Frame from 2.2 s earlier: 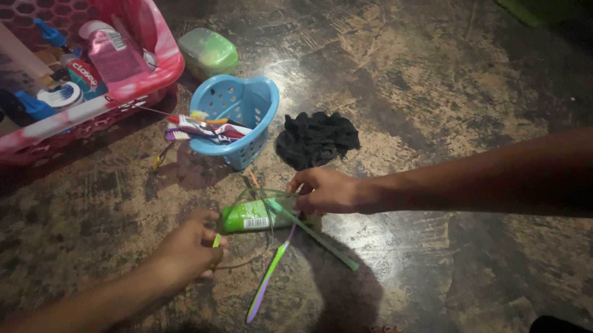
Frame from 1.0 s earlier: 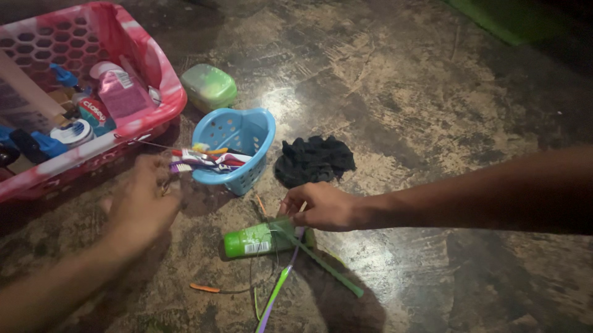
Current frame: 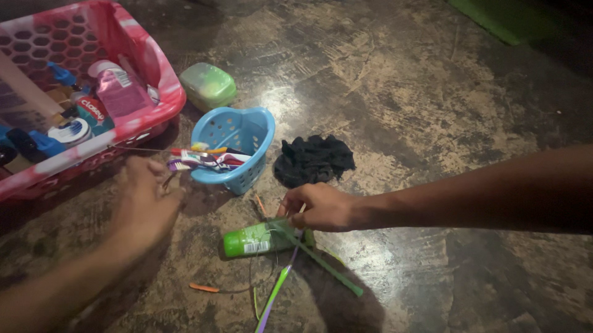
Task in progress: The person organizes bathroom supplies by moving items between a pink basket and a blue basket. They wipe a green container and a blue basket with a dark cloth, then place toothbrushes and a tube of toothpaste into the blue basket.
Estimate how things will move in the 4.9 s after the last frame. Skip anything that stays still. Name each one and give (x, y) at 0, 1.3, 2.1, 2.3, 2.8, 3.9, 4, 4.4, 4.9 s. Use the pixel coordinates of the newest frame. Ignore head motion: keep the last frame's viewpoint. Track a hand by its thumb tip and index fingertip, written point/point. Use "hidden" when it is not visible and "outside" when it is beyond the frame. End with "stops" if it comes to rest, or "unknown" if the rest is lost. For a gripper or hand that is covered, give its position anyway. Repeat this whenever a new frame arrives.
plain metal tongue cleaner: (150, 150) (195, 157) (269, 202) (254, 189) (247, 202) (263, 203) (262, 204) (256, 215) hidden
left hand: (180, 189)/(156, 167) (222, 173)/(220, 135) (275, 224)/(280, 178) (251, 230)/(256, 181) (252, 223)/(260, 190) (211, 230)/(199, 246) (211, 236)/(201, 254) (219, 260)/(220, 251) (213, 246)/(207, 220)
right hand: (296, 223)/(286, 218) (294, 225)/(285, 223) (285, 243)/(284, 241) (287, 248)/(282, 246) (288, 257)/(272, 255) (291, 225)/(299, 232) (294, 223)/(303, 231) (297, 223)/(309, 235) (306, 223)/(306, 222)

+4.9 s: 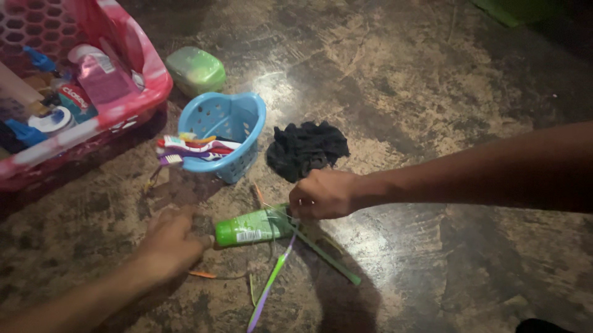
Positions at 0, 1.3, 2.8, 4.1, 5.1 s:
purple and white toothbrush: (194, 156) (201, 158) (207, 121) (279, 236) (294, 253)
left hand: (207, 239)/(200, 213) (181, 171)/(171, 154) (203, 77)/(197, 74) (257, 195)/(258, 188) (212, 185)/(213, 139)
right hand: (301, 215)/(301, 214) (292, 223)/(293, 222) (296, 228)/(293, 233) (279, 249)/(289, 256) (288, 236)/(285, 236)

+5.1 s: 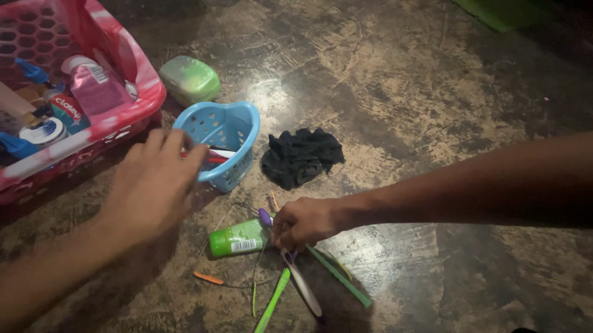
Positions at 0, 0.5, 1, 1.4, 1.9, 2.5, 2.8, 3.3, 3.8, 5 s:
white and pink toothbrush: (213, 153) (199, 157) (187, 128) (185, 127) (242, 247) (245, 248) (250, 255) (253, 262) (255, 264) (262, 264)
left hand: (204, 195)/(204, 149) (160, 169)/(174, 147) (161, 120)/(151, 88) (119, 40)/(125, 50) (233, 194)/(234, 190) (236, 213)/(232, 195) (237, 222)/(236, 206) (242, 241)/(248, 201) (243, 243)/(245, 201) (238, 238)/(242, 197)
right hand: (283, 245)/(280, 244) (282, 247)/(280, 246) (283, 244)/(281, 245) (284, 249)/(280, 249) (285, 266)/(276, 265) (292, 255)/(278, 249) (296, 254)/(280, 254) (302, 257)/(295, 249) (292, 258)/(290, 251) (286, 250)/(283, 248)

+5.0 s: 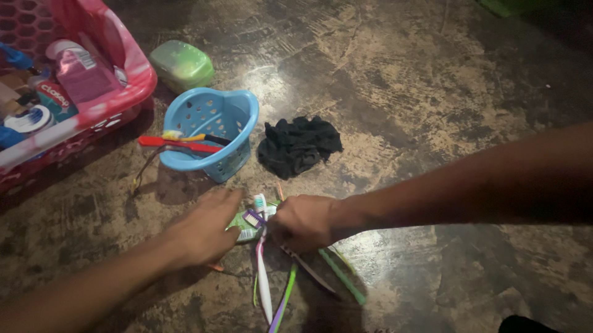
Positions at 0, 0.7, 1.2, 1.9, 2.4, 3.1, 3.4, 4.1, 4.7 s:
red toothbrush: (180, 144) (180, 144) (189, 147) (172, 109) (236, 203) (253, 252) (254, 261) stops
yellow-tipped wire tongue cleaner: (151, 158) (151, 158) (151, 158) (151, 158) (151, 158) (151, 158) (151, 158) (151, 158) (164, 153)
left hand: (236, 230)/(239, 188) (206, 175)/(220, 145) (173, 166)/(163, 129) (152, 77)/(147, 57) (234, 132)/(235, 119) (250, 207)/(235, 178) (238, 200)/(239, 166) (160, 173)/(146, 146) (162, 161)/(151, 131)
right hand: (285, 242)/(281, 240) (277, 221)/(267, 217) (266, 214)/(258, 213) (268, 213)/(263, 213) (272, 218)/(263, 216) (272, 228)/(267, 228) (267, 219)/(261, 216) (267, 223)/(256, 223) (269, 223)/(260, 223)

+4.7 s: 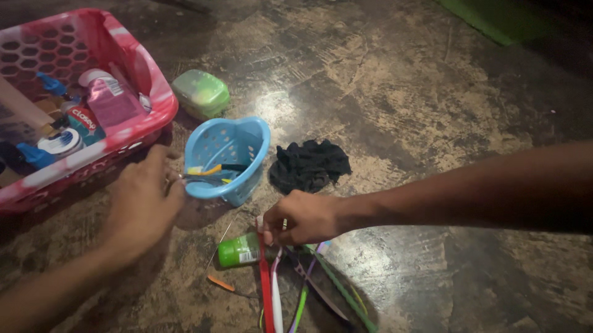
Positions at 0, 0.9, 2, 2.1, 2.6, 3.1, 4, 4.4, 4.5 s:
yellow-tipped wire tongue cleaner: (185, 178) (263, 212) (250, 227) (203, 250) (224, 267) (215, 306) (210, 319) stops
left hand: (181, 184)/(173, 157) (260, 207)/(258, 182) (233, 269)/(236, 243) (217, 286)/(230, 260) (215, 315)/(230, 306) (225, 312)/(244, 300) (208, 216)/(220, 175) (205, 210)/(218, 184) (199, 206)/(215, 185)
right hand: (280, 243)/(271, 243) (304, 270)/(290, 269) (271, 184)/(280, 217) (275, 185)/(282, 213) (259, 244)/(271, 258) (301, 266)/(300, 257) (286, 261)/(266, 246) (286, 261)/(266, 244) (283, 260)/(261, 244)

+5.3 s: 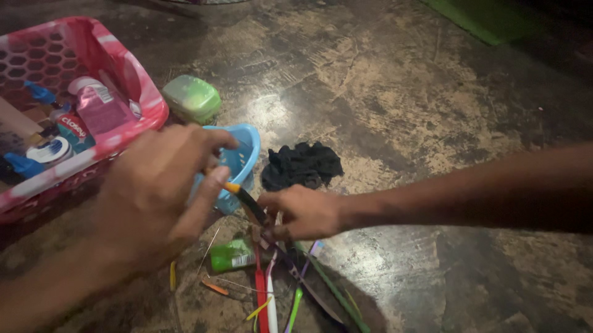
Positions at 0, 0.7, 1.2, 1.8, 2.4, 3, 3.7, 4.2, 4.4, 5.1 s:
blue perforated basket: (228, 165) (228, 165) (221, 157) (220, 156) (216, 151) (218, 149) (215, 144) (212, 172) (205, 176) (231, 169)
black cloth: (301, 166) (301, 166) (301, 166) (301, 166) (301, 166) (301, 166) (293, 143) (265, 100) (156, 62) (167, 81)
yellow and black toothbrush: (241, 193) (268, 231) (268, 256) (258, 266) stops
left hand: (221, 171)/(227, 148) (240, 196)/(238, 181) (241, 197)/(237, 186) (238, 196)/(237, 183) (245, 184)/(246, 159) (251, 174)/(257, 152) (252, 173)/(254, 139) (181, 150)/(171, 134) (164, 143)/(183, 138) (159, 124)/(184, 135)
right hand: (268, 236)/(263, 224) (279, 258)/(278, 257) (289, 255)/(282, 251) (281, 230)/(275, 226) (282, 192)/(276, 185) (283, 174)/(274, 167) (287, 187)/(269, 149) (274, 109)/(266, 87) (229, 141)/(214, 83) (195, 102)/(200, 91)

